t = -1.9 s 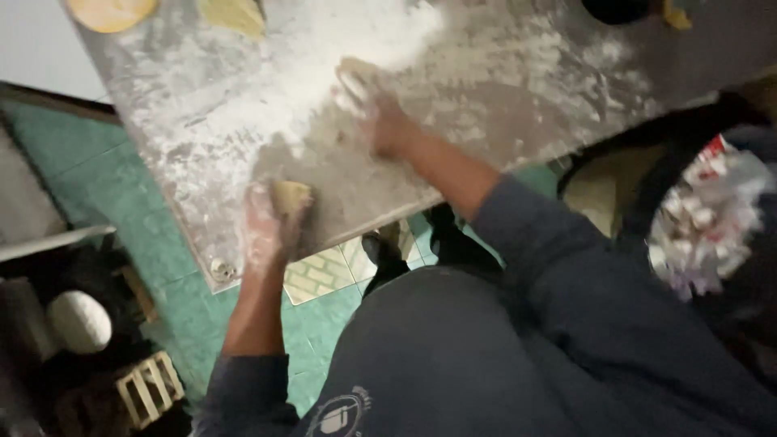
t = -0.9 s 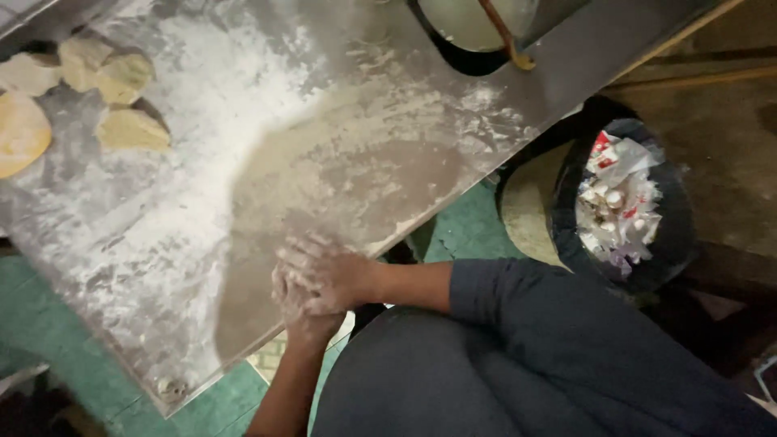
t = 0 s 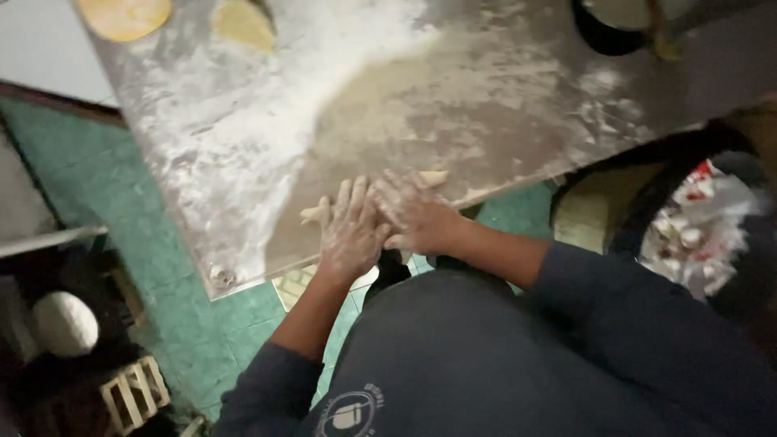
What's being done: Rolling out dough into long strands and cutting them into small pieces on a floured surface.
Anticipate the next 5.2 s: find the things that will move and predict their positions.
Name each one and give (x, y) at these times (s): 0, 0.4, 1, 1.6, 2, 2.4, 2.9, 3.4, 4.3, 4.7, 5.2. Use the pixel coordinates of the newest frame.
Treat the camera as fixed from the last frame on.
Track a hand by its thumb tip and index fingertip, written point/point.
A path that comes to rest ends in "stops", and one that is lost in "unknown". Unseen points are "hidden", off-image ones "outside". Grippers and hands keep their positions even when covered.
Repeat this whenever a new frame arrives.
first yellow dough piece / strand: (374, 198) (375, 205) (367, 203) (343, 168) (344, 173) (353, 196) (366, 197) (359, 173) (374, 161) (377, 168) (385, 153)
left hand: (384, 219)/(369, 182) (379, 234)/(365, 198) (377, 216)/(349, 173) (320, 168)/(276, 121) (318, 182)/(291, 148) (322, 222)/(293, 182) (405, 228)/(378, 185) (394, 192)/(363, 158) (439, 148)/(409, 103) (473, 152)/(445, 107) (504, 172)/(482, 122)
right hand: (376, 236)/(368, 186) (398, 255)/(378, 208) (378, 230)/(366, 193) (332, 195)/(327, 139) (326, 213)/(339, 172) (347, 243)/(341, 185) (406, 240)/(390, 181) (413, 200)/(413, 155) (443, 182)/(447, 127) (462, 178)/(467, 127) (484, 198)/(493, 138)

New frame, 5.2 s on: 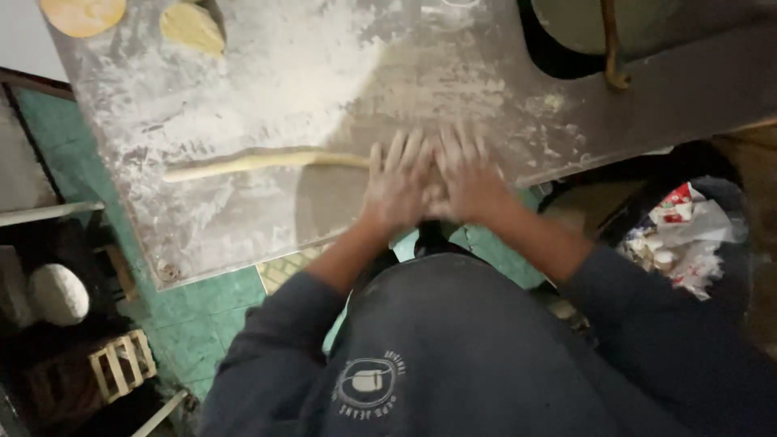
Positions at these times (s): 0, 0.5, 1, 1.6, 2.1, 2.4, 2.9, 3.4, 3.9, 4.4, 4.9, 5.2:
first yellow dough piece / strand: (328, 158) (337, 174) (334, 160) (293, 174) (283, 186) (296, 168) (319, 163) (297, 162) (287, 168) (305, 141) (318, 159) (325, 139)
left hand: (443, 184)/(425, 133) (455, 185)/(445, 141) (346, 144)/(319, 113) (292, 187)/(259, 149) (281, 208)/(272, 168) (286, 188)/(270, 146) (254, 155)/(230, 112) (229, 173)/(189, 128) (212, 186)/(176, 143) (331, 192)/(320, 148) (380, 191)/(368, 143) (393, 169)/(376, 123)
right hand: (427, 207)/(440, 148) (444, 215)/(451, 156) (399, 199)/(402, 140) (296, 232)/(288, 171) (288, 233)/(289, 174) (306, 204)/(313, 144) (344, 196)/(344, 138) (332, 195)/(342, 136) (366, 197)/(380, 140) (397, 186)/(420, 136) (418, 211)/(428, 153) (431, 194)/(442, 136)

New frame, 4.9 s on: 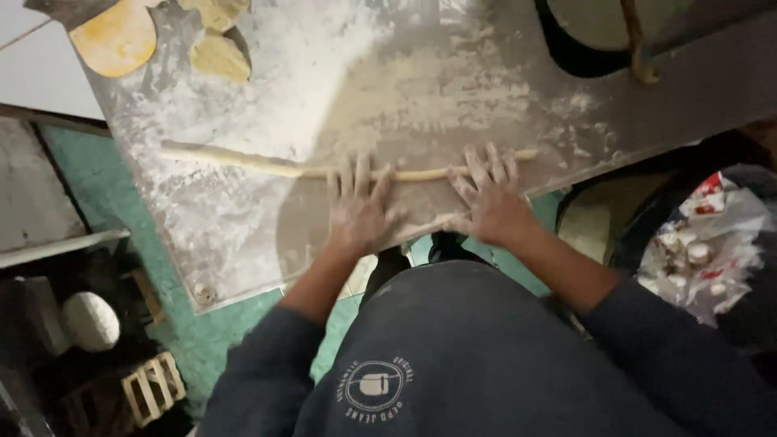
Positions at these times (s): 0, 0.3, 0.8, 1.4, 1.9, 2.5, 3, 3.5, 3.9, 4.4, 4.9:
first yellow dough piece / strand: (348, 172) (354, 152) (359, 119) (338, 106) stops
second yellow dough piece / strand: (220, 57) (220, 57) (220, 57) (231, 96) (239, 124) (360, 203) (331, 196) (316, 146) hidden hidden hidden
left hand: (408, 199)/(393, 152) (419, 176)/(399, 132) (430, 167)/(409, 120) (276, 82)/(247, 54) (252, 125)/(249, 129) (362, 201)/(354, 193) (447, 251)/(447, 213) (354, 184)/(330, 154) (391, 240)/(390, 211) (388, 160)/(373, 127) (374, 210)/(365, 170)
right hand: (446, 216)/(452, 158) (458, 198)/(466, 140) (457, 163)/(466, 101) (434, 188)/(449, 135) (428, 176)/(445, 133) (438, 171)/(443, 141) (473, 170)/(473, 148) (428, 180)/(431, 159) (346, 239)/(351, 205) (345, 206)/(338, 170) (346, 222)/(351, 168)

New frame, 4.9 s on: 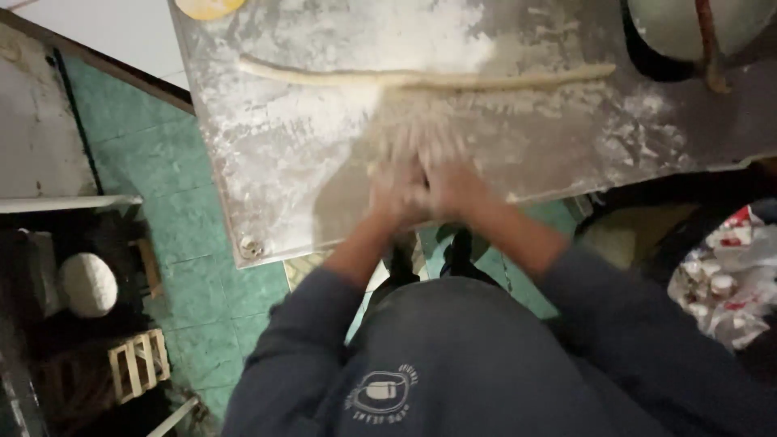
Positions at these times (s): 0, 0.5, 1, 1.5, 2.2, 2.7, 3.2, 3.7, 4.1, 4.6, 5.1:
second yellow dough piece / strand: hidden (424, 196) (419, 197) (422, 180) (417, 152) (401, 167) (401, 152) (396, 160) (399, 153) (445, 124) (465, 147)
left hand: (434, 190)/(432, 149) (422, 212)/(420, 168) (408, 210)/(410, 181) (404, 174)/(388, 142) (379, 179)/(374, 146) (358, 188)/(351, 150) (348, 165)/(330, 126) (335, 149)/(309, 105) (463, 163)/(463, 123) (466, 73)/(454, 32) (408, 158)/(390, 123)
right hand: (409, 195)/(421, 144) (417, 238)/(426, 182) (419, 225)/(414, 183) (407, 205)/(414, 161) (379, 210)/(383, 149) (343, 226)/(345, 169) (362, 194)/(368, 140) (414, 179)/(422, 136) (494, 159)/(495, 138) (538, 173)/(549, 130) (447, 169)/(452, 154)

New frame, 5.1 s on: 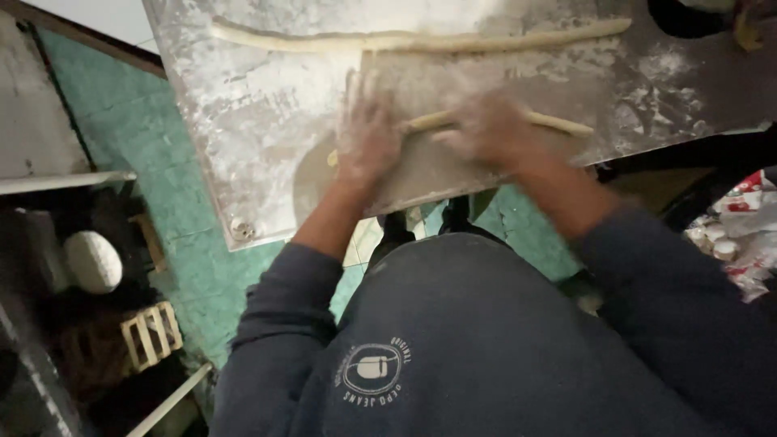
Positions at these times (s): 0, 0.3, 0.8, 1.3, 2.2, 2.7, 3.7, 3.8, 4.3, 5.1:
second yellow dough piece / strand: (459, 117) (452, 141) (449, 120) (437, 117) (423, 109) (416, 127) (418, 105) (420, 105) (427, 118) (439, 108)
left hand: (399, 130)/(378, 92) (402, 156)/(382, 112) (366, 109)/(336, 67) (348, 120)/(321, 78) (312, 149)/(298, 111) (314, 148)/(301, 110) (470, 134)/(450, 83) (499, 172)/(484, 115) (521, 150)/(508, 97) (393, 116)/(366, 64)
right hand: (439, 142)/(445, 125) (403, 197)/(400, 138) (403, 166)/(414, 109) (392, 176)/(397, 114) (322, 195)/(322, 129) (389, 173)/(399, 110) (474, 154)/(491, 86) (478, 176)/(496, 108) (506, 178)/(523, 110) (485, 168)/(499, 106)

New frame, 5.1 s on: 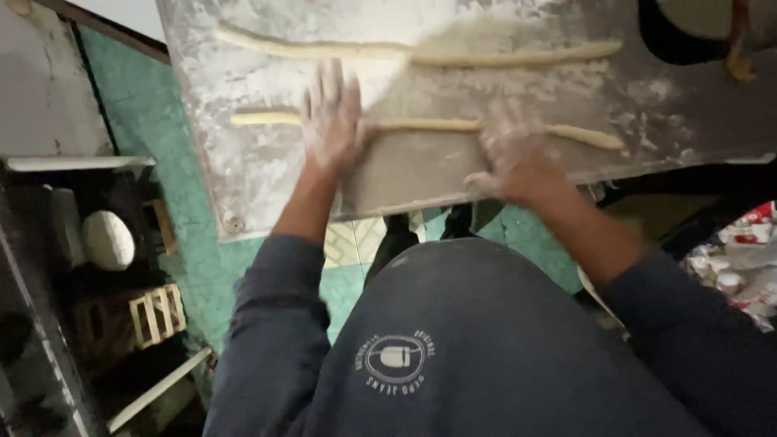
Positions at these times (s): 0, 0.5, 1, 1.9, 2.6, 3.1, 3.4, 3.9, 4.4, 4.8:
second yellow dough piece / strand: (427, 124) (435, 131) (423, 114) (427, 108) (427, 108) (427, 108) (427, 108) (427, 108) (436, 107) (433, 80)
left hand: (381, 130)/(356, 79) (368, 163)/(352, 110) (312, 133)/(290, 84) outside outside (343, 49)/(347, 42) (270, 63)/(269, 60) (583, 67)/(566, 63) (340, 134)/(315, 93) (295, 99)/(279, 86)
right hand: (466, 185)/(484, 125) (365, 194)/(370, 129) (348, 163)/(354, 103) (549, 155)/(618, 102) (562, 150)/(621, 103) (548, 157)/(608, 108) (551, 153)/(619, 110) (575, 135)/(630, 92) (460, 165)/(469, 120) (451, 150)/(472, 111)

